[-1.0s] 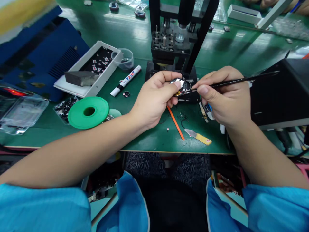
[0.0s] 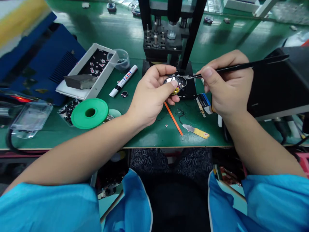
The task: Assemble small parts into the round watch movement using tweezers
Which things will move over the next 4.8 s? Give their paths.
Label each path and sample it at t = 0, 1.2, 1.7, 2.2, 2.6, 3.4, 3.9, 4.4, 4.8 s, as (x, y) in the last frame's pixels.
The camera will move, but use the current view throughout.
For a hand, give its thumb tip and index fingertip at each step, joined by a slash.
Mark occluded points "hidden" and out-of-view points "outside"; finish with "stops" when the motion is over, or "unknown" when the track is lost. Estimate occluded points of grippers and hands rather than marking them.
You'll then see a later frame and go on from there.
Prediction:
round watch movement: (174, 84) (166, 134) (165, 135) (167, 136) (167, 138) stops
thin black pointed tool: (237, 67) hidden hidden hidden (203, 164) (204, 162) (205, 162) (202, 161) (202, 162)
left hand: (182, 82)/(174, 75) (173, 135)/(169, 124) (173, 135)/(169, 126) (177, 141)/(171, 125) (170, 146)/(175, 128) (176, 147)/(173, 130) (173, 147)/(176, 131) (177, 148)/(173, 136) (178, 145)/(171, 137)

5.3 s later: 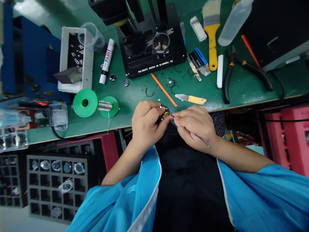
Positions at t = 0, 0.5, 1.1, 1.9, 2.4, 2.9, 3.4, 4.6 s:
thin black pointed tool: (192, 132) (187, 136) (189, 135) (185, 137) (186, 136) (187, 137) (188, 137) (185, 137)

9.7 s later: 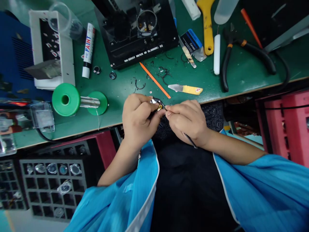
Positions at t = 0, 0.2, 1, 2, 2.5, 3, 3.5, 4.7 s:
thin black pointed tool: (182, 130) (183, 129) (181, 128) (187, 125) (184, 127) (181, 128) (184, 126) (180, 127)

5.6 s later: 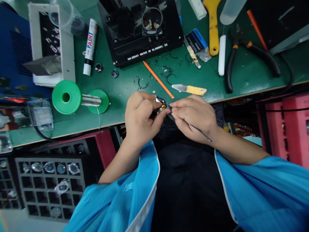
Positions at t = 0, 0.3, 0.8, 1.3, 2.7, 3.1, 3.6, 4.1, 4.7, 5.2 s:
thin black pointed tool: (190, 124) (188, 126) (187, 125) (195, 124) (193, 121) (190, 123) (195, 118) stops
left hand: (171, 111)/(163, 108) (169, 110)/(162, 108) (169, 110)/(163, 108) (167, 115)/(167, 113) (168, 108)/(164, 106) stops
right hand: (174, 114)/(173, 118) (172, 113)/(170, 117) (174, 110)/(169, 114) (173, 124)/(173, 124) (176, 112)/(173, 117) (174, 109)/(173, 117) stops

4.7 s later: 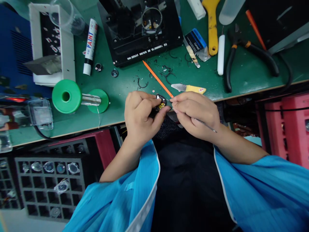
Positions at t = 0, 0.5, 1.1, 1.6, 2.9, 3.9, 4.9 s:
thin black pointed tool: (194, 117) (193, 116) (192, 118) (200, 113) (193, 120) (188, 126) (187, 127)

